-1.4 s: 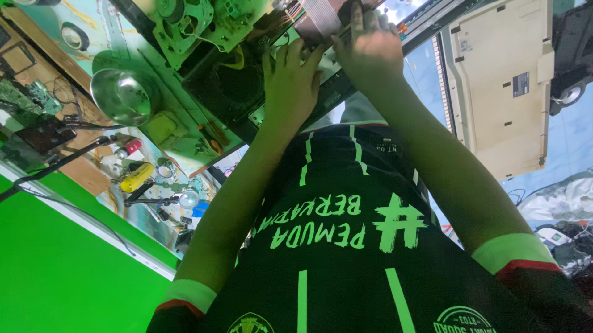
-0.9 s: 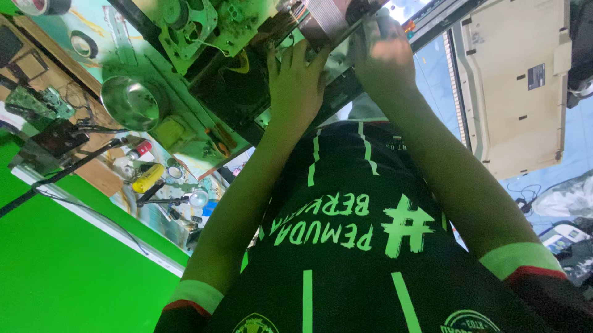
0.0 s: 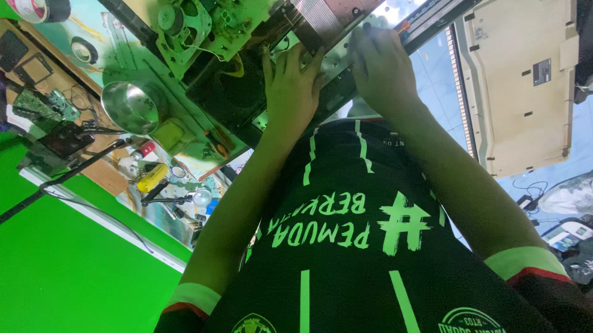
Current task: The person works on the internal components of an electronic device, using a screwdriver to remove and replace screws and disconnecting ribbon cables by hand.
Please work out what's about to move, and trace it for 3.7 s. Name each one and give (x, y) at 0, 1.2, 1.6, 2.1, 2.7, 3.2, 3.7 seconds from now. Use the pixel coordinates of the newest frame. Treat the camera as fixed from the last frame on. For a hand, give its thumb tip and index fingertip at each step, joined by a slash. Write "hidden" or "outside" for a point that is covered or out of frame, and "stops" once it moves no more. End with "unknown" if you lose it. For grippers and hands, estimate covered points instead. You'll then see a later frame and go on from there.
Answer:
left hand: (324, 76)/(322, 48) (324, 78)/(322, 49) (323, 78)/(323, 51) (323, 78)/(322, 52) (324, 78)/(323, 51) (321, 78)/(322, 51) (328, 61)/(323, 57)
right hand: (356, 55)/(356, 37) (359, 63)/(354, 49) (352, 55)/(349, 22) (351, 51)/(350, 31) (351, 53)/(355, 49) (351, 52)/(353, 35) (366, 43)/(370, 36)

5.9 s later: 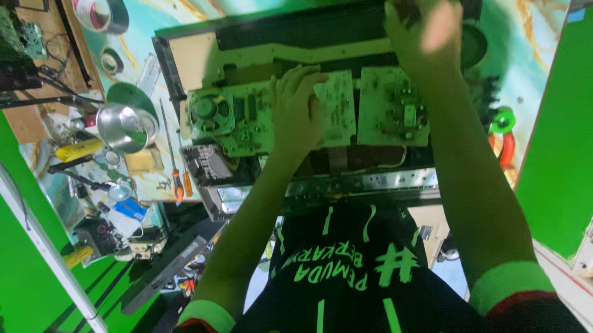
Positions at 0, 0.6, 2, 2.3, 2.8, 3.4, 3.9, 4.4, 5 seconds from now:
left hand: (313, 93)/(323, 78) (336, 199)/(342, 195) (320, 184)/(325, 173) (312, 187)/(324, 170) (314, 186)/(325, 173) (320, 184)/(334, 161) (315, 185)/(329, 160) (317, 186)/(329, 161) (317, 199)/(319, 185)
right hand: (390, 6)/outside (346, 205)/(347, 195) (324, 180)/(327, 177) (320, 179)/(331, 168) (329, 181)/(340, 167) (325, 183)/(337, 169) (326, 185)/(334, 174) (325, 186)/(330, 172) (342, 206)/(343, 196)

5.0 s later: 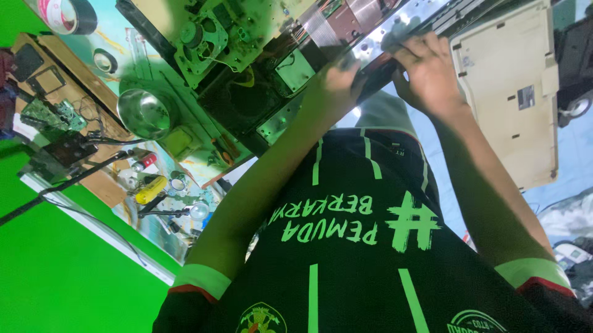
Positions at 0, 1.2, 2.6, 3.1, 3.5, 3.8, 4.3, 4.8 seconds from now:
orange-handled screwdriver: (387, 61) (387, 49) (390, 100) (380, 98) (380, 96) (376, 95) (350, 68) (334, 31)
left hand: (365, 78)/(360, 61) (352, 80)/(356, 64) (333, 63)/(327, 35) (333, 66)/(327, 37) (334, 64)/(328, 38) (334, 65)/(328, 37) (317, 59)/(318, 39) (331, 39)/(337, 35)
right hand: (400, 70)/(395, 54) (363, 72)/(360, 62) (335, 55)/(334, 51) (333, 55)/(332, 50) (331, 54)/(332, 47) (328, 53)/(329, 47) (324, 53)/(319, 45) (347, 32)/(338, 24)

